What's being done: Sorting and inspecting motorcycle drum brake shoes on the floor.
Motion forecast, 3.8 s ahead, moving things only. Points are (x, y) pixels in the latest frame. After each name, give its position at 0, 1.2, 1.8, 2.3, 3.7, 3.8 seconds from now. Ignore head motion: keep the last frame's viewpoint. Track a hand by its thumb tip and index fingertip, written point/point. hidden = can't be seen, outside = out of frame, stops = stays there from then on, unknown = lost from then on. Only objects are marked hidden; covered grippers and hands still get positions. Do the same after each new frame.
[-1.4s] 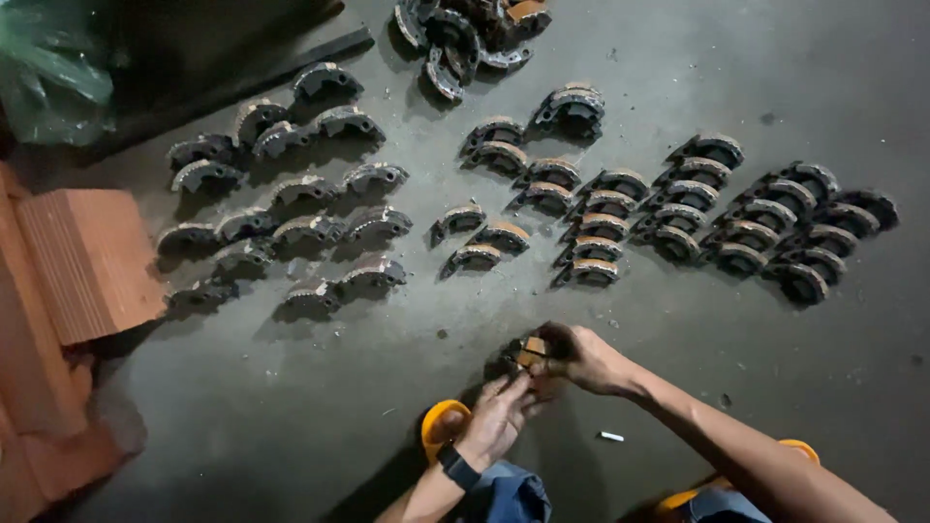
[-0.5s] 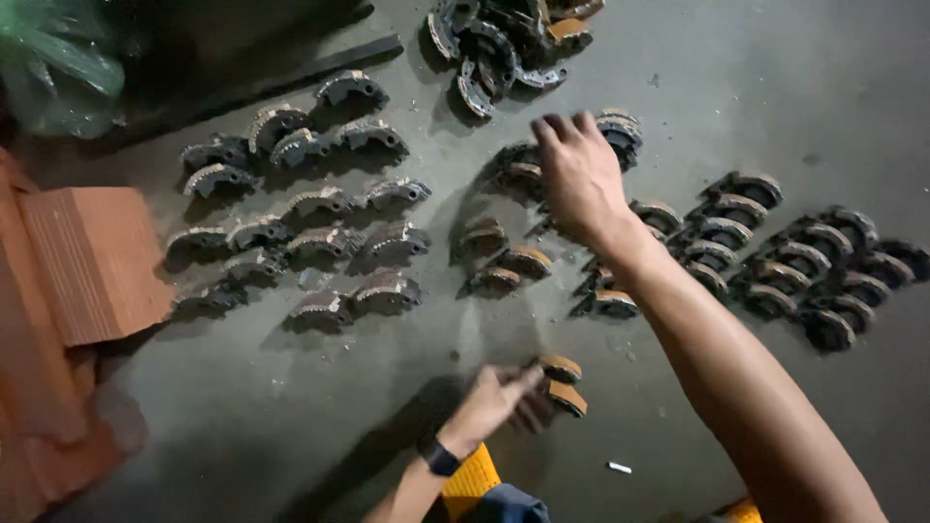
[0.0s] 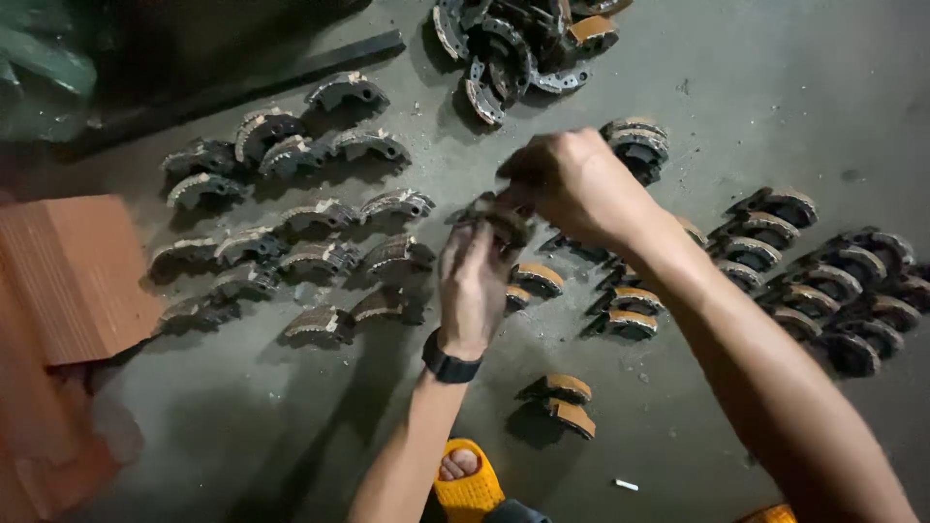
brake shoe with orange lining: (501, 222) (451, 318) (472, 354) (428, 348) (458, 369) (452, 376)
brake shoe with orange lining: hidden (517, 284) (499, 335) (446, 335) (488, 372) (482, 378)
worn curved brake shoe: (494, 250) (494, 250) (494, 250) hidden (522, 347) (520, 350)
left hand: (479, 231)/(488, 191) (432, 331)/(437, 327) (473, 338)/(478, 326) (456, 345)/(453, 334) (497, 380)/(504, 360) (491, 384)/(500, 370)
right hand: (524, 173)/(510, 160) (530, 318)/(524, 285) (512, 362)/(514, 327) (505, 241)/(505, 215) (546, 381)/(526, 332) (557, 385)/(522, 335)

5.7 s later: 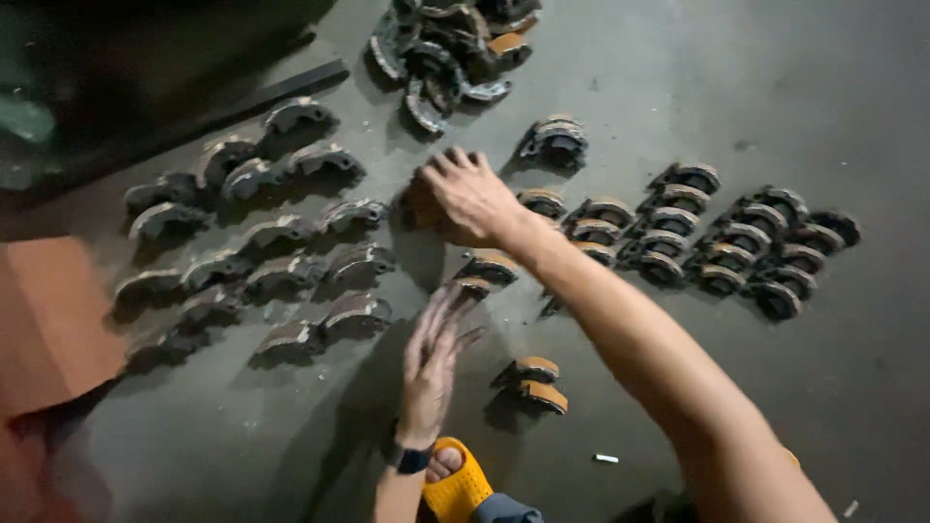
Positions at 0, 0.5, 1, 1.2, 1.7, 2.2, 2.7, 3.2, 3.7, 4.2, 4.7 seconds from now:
brake shoe with orange lining: (442, 263) (420, 203) stops
brake shoe with orange lining: (442, 244) (416, 185) stops
worn curved brake shoe: (445, 228) (415, 170) stops
brake shoe with silver edge: (594, 231) (594, 231) (594, 231) (594, 231) (528, 267) (381, 320) (418, 322) (428, 336) (429, 333) (438, 328) (439, 332)
brake shoe with orange lining: (472, 286) (472, 286) (472, 286) (472, 286) (472, 286) (472, 286) (500, 293) (464, 321) (468, 318) (470, 318) (488, 297)
left hand: (449, 329)/(447, 288) (462, 311)/(468, 289) (519, 294)/(522, 275) (533, 293)/(534, 279) (538, 263)/(545, 243) (367, 317)/(382, 287) (420, 331)/(419, 293) (460, 336)/(451, 320) (458, 344)/(444, 324) (457, 347)/(454, 320) (430, 330)/(440, 316)
right hand: (450, 201)/(428, 166) (506, 292)/(500, 263) (632, 250)/(638, 221) (624, 243)/(627, 215) (599, 268)/(600, 250) (472, 317)/(454, 283) (504, 310)/(511, 287) (496, 341)/(477, 303) (493, 346)/(472, 302) (484, 345)/(477, 314) (509, 309)/(497, 286)

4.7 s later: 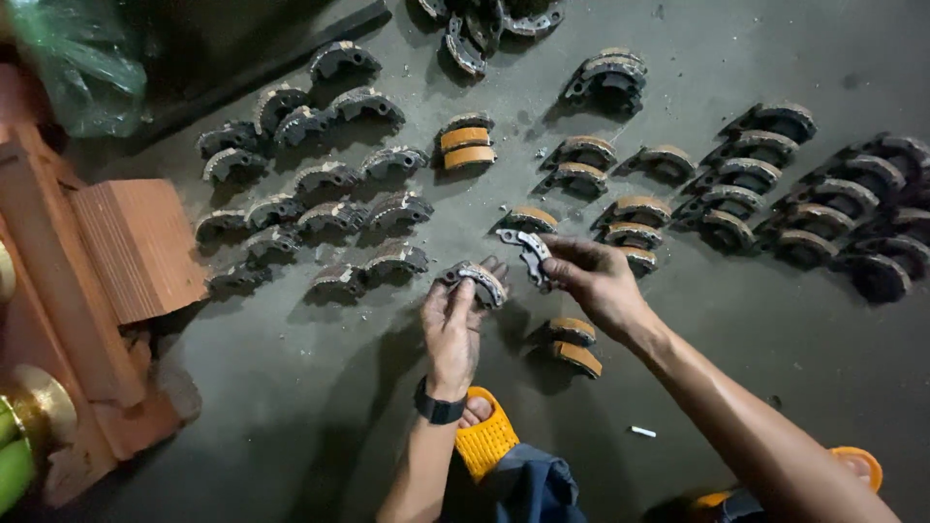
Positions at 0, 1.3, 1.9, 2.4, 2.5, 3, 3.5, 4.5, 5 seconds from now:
brake shoe with silver edge: (478, 283) (487, 273) (516, 264) (479, 275) (481, 269) (471, 271) (471, 283) (458, 284) (467, 269)
brake shoe with orange lining: (529, 253) (549, 256) (539, 245) (525, 240) stops
brake shoe with orange lining: (634, 259) (634, 259) (634, 259) (610, 270) (605, 272) (523, 272) (517, 286) (519, 236) (517, 220)
left hand: (467, 281)/(478, 267) (499, 276)/(493, 267) (489, 255)/(519, 247) (486, 263)/(498, 254) (497, 264)/(496, 259) (505, 276)/(497, 257) (501, 285)/(499, 275) (482, 281)/(486, 273) (495, 266)/(500, 246)
right hand: (548, 266)/(540, 242) (559, 277)/(553, 245) (544, 280)/(548, 251) (629, 296)/(631, 253) (594, 284)/(606, 250) (552, 289)/(533, 256) (547, 305)/(527, 265) (546, 257)/(540, 236) (540, 246)/(540, 224)

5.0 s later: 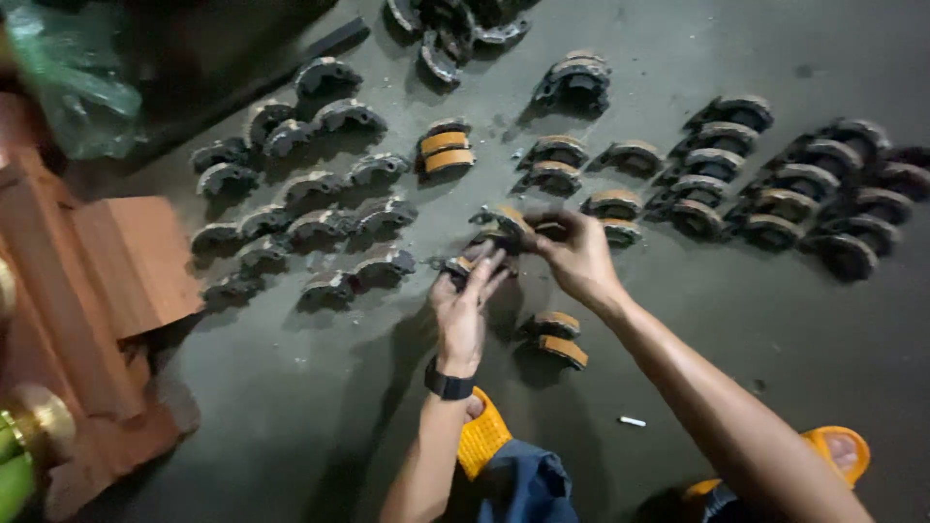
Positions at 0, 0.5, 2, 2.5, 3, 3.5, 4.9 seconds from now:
brake shoe with silver edge: (458, 270) (502, 260) (505, 264) (498, 274) (493, 280) (492, 264) (482, 293)
brake shoe with tan lining: (631, 155) hidden (528, 246) (524, 250) (519, 258) (509, 251) (500, 262)
brake shoe with tan lining: (613, 203) (613, 203) (626, 195) (537, 228) (532, 237) (528, 242) (513, 241)
brake shoe with tan lining: (618, 231) (618, 231) (618, 231) (618, 231) (618, 231) (618, 231) (551, 237)
left hand: (483, 265)/(487, 246) (490, 247)/(512, 234) (482, 256)/(512, 231) (452, 270)/(498, 264) (441, 280)/(489, 260) (423, 266)/(491, 237) (410, 275)/(485, 239)
right hand: (526, 246)/(525, 225) (671, 181)/(677, 148) (644, 202)/(657, 185) (561, 254)/(551, 222) (558, 262)/(544, 233) (549, 263)/(538, 238) (563, 266)/(558, 245)

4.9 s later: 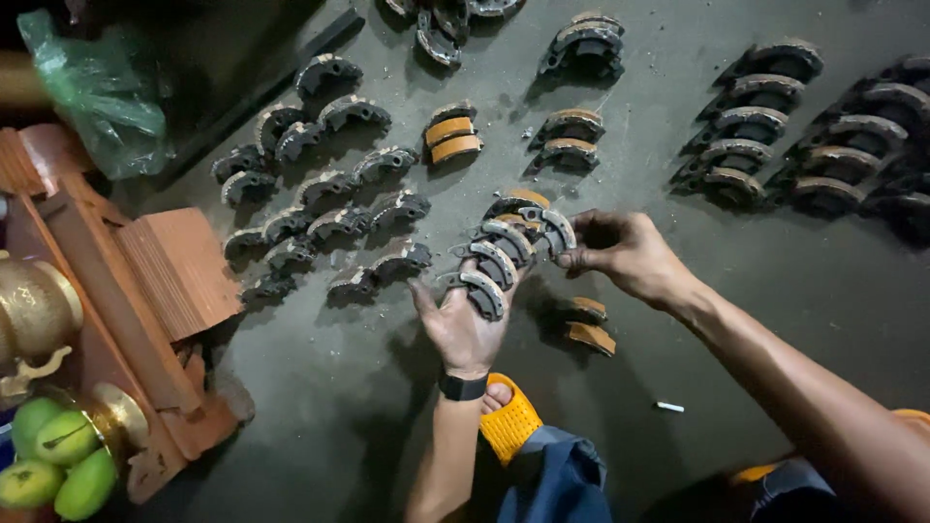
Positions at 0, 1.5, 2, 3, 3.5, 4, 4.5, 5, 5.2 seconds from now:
brake shoe with silver edge: (481, 293) (514, 294) (506, 294) (473, 301) (473, 303) (471, 304) (474, 305) (478, 303) (478, 299)
brake shoe with tan lining: (493, 263) (532, 267) (524, 266) (487, 273) (489, 272) (490, 275) (493, 281) (497, 280) (494, 271)
brake shoe with tan lining: (507, 240) (549, 243) (578, 226) (636, 190) stops
brake shoe with tan lining: (552, 230) (619, 217) stops
worn curved brake shoe: (568, 151) (568, 151) (568, 151) (521, 213) (505, 245) (508, 249) (635, 141) (623, 151) (619, 154)
worn curved brake shoe: (573, 123) (573, 123) (573, 123) (573, 123) (573, 123) (573, 123) (573, 123) (573, 123) (504, 203)
left hand: (406, 280)/(483, 237) (533, 276)/(537, 271) (510, 258)/(520, 238) (467, 269)/(478, 247) (466, 275)/(470, 261) (435, 274)/(478, 261) (477, 272)/(480, 246) (479, 271)/(485, 244) (472, 269)/(482, 271)
right hand: (565, 261)/(561, 237) (564, 255)/(564, 237) (638, 194)/(650, 180) (542, 223)/(545, 201) (538, 250)/(525, 233) (534, 251)/(525, 234) (661, 138)/(666, 127) (569, 159)/(580, 126) (522, 216)/(538, 195)

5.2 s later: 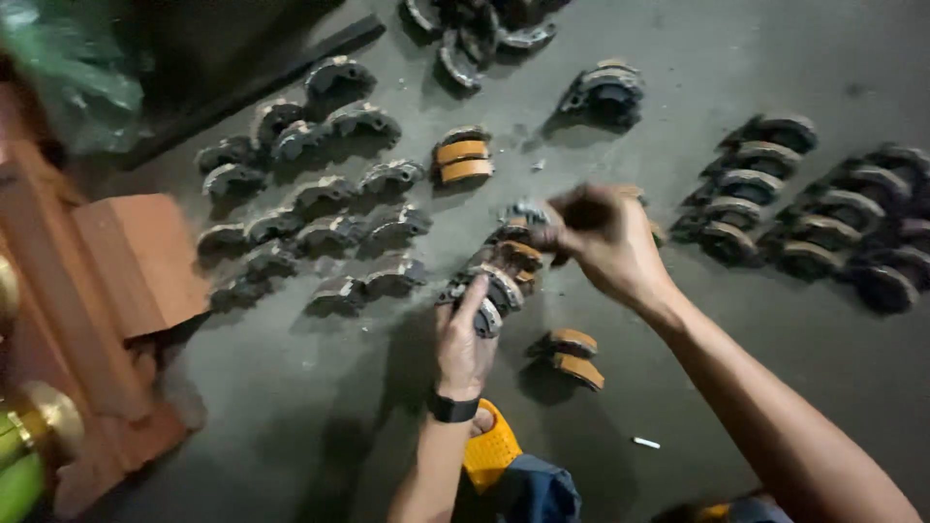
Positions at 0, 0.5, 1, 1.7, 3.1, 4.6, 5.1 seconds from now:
brake shoe with silver edge: (480, 314) (462, 328) (452, 325) (433, 335) (462, 350) (468, 338) (474, 345)
brake shoe with tan lining: (498, 286) (485, 298) (472, 298) (450, 309) (477, 315) (483, 308) (491, 318)
worn curved brake shoe: (529, 219) (512, 269) (518, 243) (571, 155) stops
brake shoe with orange lining: (571, 343) (571, 343) (571, 343) hidden (563, 268) (502, 289) (513, 300)
brake shoe with orange lining: (578, 370) (578, 370) (578, 370) (578, 370) (578, 370) (578, 370) (566, 279)
left hand: (476, 282)/(486, 285) (460, 303)/(471, 277) (466, 297)/(471, 257) (435, 306)/(442, 282) (448, 335)/(467, 281) (380, 325)/(455, 291) (389, 335)/(468, 299)
right hand: (541, 234)/(556, 214) (533, 298)/(517, 257) (536, 262)/(531, 230) (579, 335)/(568, 296) (584, 278)/(588, 264) (587, 382)/(572, 332) (569, 290)/(565, 263)

